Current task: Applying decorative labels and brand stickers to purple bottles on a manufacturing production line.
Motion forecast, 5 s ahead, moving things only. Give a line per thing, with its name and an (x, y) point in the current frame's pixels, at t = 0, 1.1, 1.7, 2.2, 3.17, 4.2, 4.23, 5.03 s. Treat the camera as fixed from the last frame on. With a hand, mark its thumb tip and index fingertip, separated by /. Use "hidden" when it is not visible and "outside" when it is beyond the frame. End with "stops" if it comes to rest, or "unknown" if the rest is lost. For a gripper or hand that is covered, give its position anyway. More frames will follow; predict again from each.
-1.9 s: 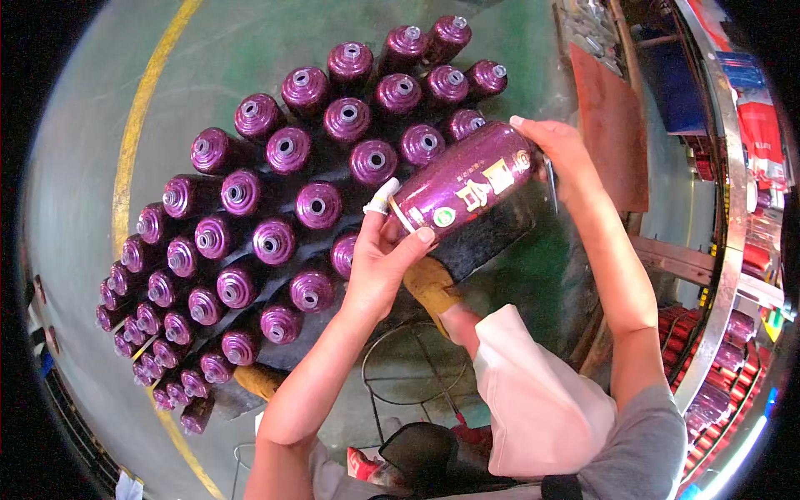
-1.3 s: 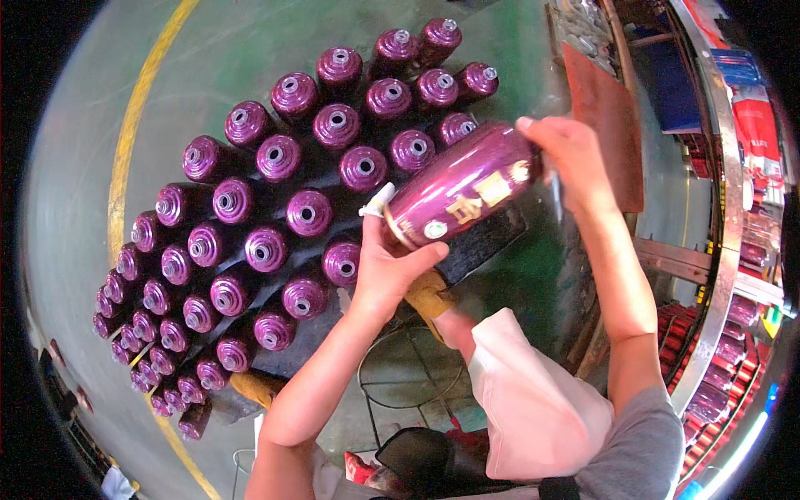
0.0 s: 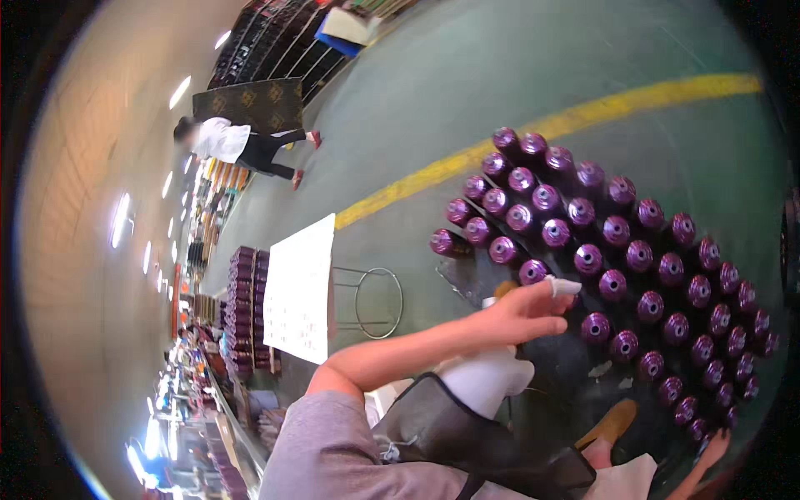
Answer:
purple bottle with gold label: hidden hidden hidden (568, 342) (567, 324) (466, 397) (463, 396) (444, 386)
left hand: (559, 332)/(577, 291) (574, 384)/(580, 372) (538, 440)/(548, 432) (572, 395)/(579, 378) (552, 401)/(559, 392) (560, 382)/(582, 320) (559, 381)/(581, 320) (560, 347)/(575, 323)
right hand: (720, 431)/(726, 429) (667, 448)/(681, 436) (576, 455)/(582, 454) (589, 439)/(593, 436) (606, 330)/(612, 332) (695, 363)/(686, 385) (695, 363)/(686, 384) (691, 346)/(684, 367)

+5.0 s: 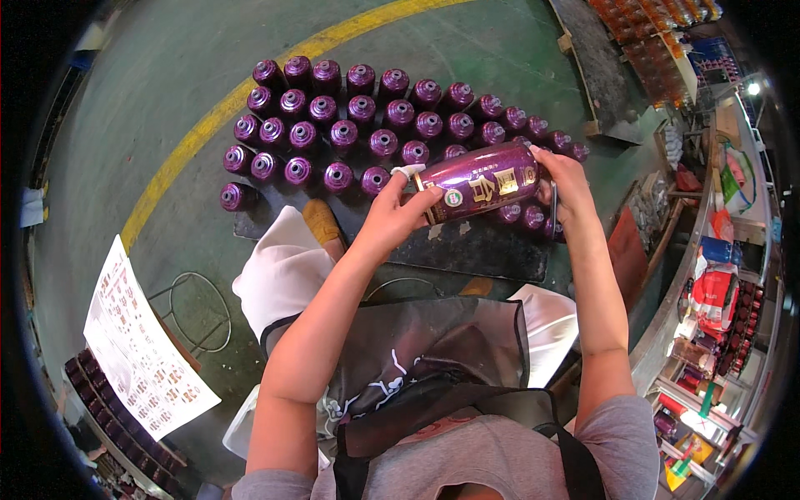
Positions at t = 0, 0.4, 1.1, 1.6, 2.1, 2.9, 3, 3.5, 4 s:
purple bottle with gold label: (480, 182) (473, 181) (413, 193) stops
purple bottle with gold label: (452, 196) (452, 196) (452, 196) (448, 194) (452, 195) (493, 169) (492, 167) (486, 164) (488, 176)
left hand: (436, 191)/(427, 175) (430, 186)/(423, 174) (372, 155)/(359, 152) (390, 162)/(380, 157) (408, 170)/(400, 170) (458, 185)/(448, 163) (458, 188)/(445, 162) (455, 197)/(436, 164) (416, 165)/(397, 163)
right hand: (533, 148)/(535, 164) (524, 146)/(524, 160) (412, 193)/(422, 198) (448, 193)/(453, 190) (454, 196)/(460, 197) (539, 117)/(540, 131) (538, 115)/(539, 128) (526, 110)/(529, 125) (520, 147)/(533, 161)

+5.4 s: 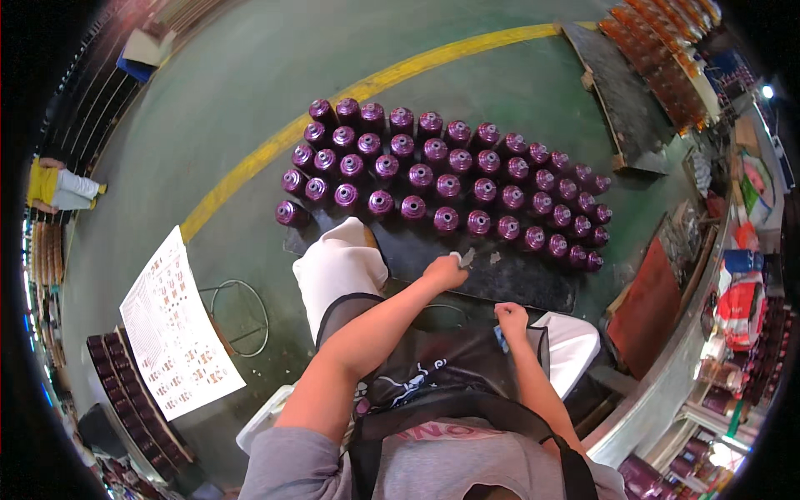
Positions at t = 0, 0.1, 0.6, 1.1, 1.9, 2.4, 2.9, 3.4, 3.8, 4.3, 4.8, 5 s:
left hand: (464, 274)/(455, 266) (455, 285)/(447, 277) (388, 224)/(383, 219) (385, 209)/(376, 201) (398, 195)/(391, 192) (412, 214)/(414, 204) (431, 205)/(430, 196) (463, 283)/(459, 269) (474, 294)/(475, 286) (483, 293)/(483, 277) (492, 279)/(488, 262) (495, 269)/(491, 249)
right hand: (498, 307)/(497, 305) (499, 309)/(499, 307) (483, 285)/(487, 277) (447, 241)/(452, 217) (447, 221)/(447, 214) (451, 225)/(447, 216) (460, 173)/(466, 157) (466, 162)/(468, 158) (472, 161)/(479, 149) (464, 185)/(462, 173) (466, 183)/(466, 169) (479, 198)/(479, 187)

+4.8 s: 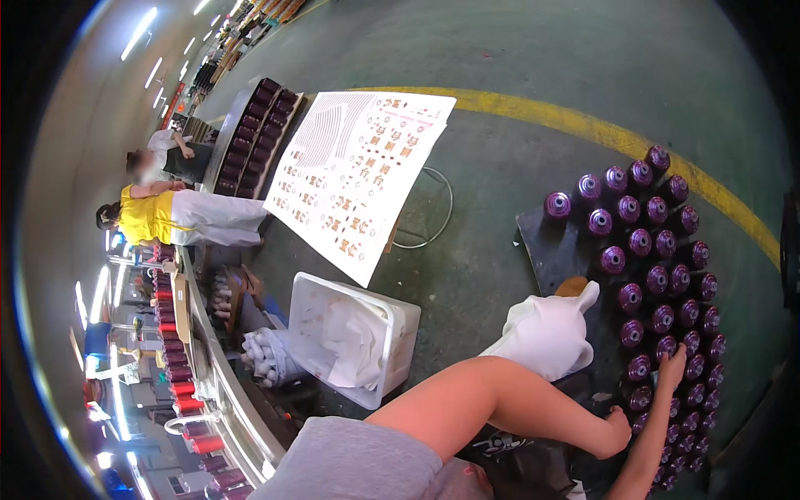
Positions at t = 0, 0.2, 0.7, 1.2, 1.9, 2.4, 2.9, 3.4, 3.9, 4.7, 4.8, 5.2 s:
left hand: (596, 450)/(609, 435) (605, 445)/(621, 428) (613, 449)/(625, 435) (630, 446)/(640, 432) (643, 438)/(651, 423) (645, 428)/(655, 419) outside outside outside outside outside outside
right hand: (667, 355)/(679, 345) (660, 380)/(669, 372) (608, 475)/(611, 470) (590, 463)/(590, 457) outside outside outside outside outside (432, 391)/(428, 385) unknown

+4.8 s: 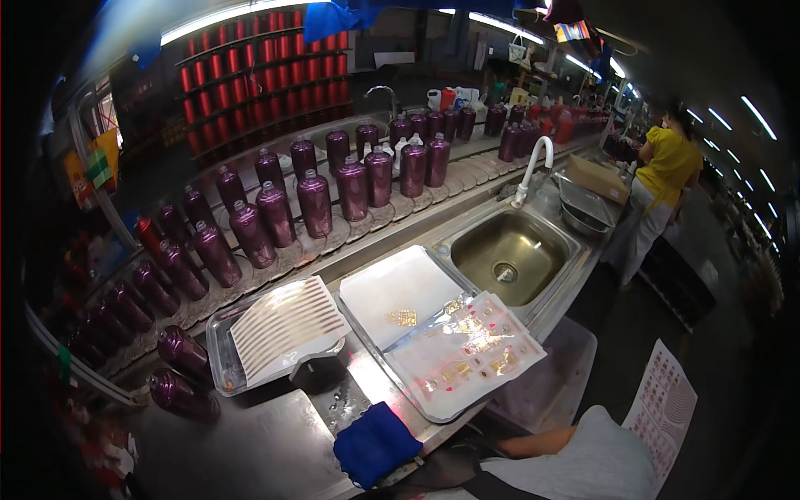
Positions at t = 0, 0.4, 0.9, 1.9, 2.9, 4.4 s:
left hand: outside/(288, 489) (285, 479)/(295, 468) (281, 442)/(287, 434) (283, 418)/(285, 418) outside (140, 377)/(127, 384)

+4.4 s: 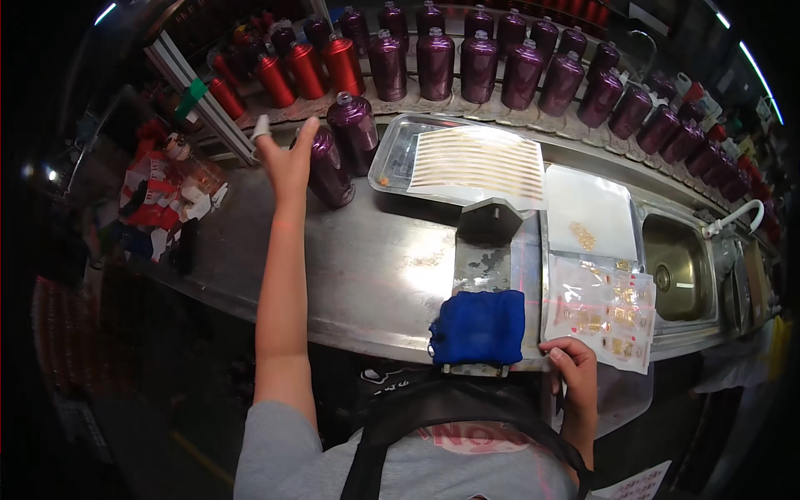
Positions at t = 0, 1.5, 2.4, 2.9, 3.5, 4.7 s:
plain purple bottle: (328, 167) (492, 288) stops
plain purple bottle: (388, 67) (388, 67) (537, 92) (530, 94) (240, 180) (214, 241)
plain purple bottle: (435, 66) (435, 66) (572, 97) (594, 112) (432, 139) (255, 175)
left hand: (304, 128)/(280, 128) (510, 275)/(486, 234) (556, 64)/(540, 59) (507, 40)/(511, 33) (226, 145)/(220, 143) (225, 229)/(180, 234)
right hand: (553, 355)/(543, 351) (494, 362)/(524, 295) (562, 79)/(594, 77) (585, 108)/(615, 97) (521, 146)/(552, 77) (570, 226)/(573, 181)

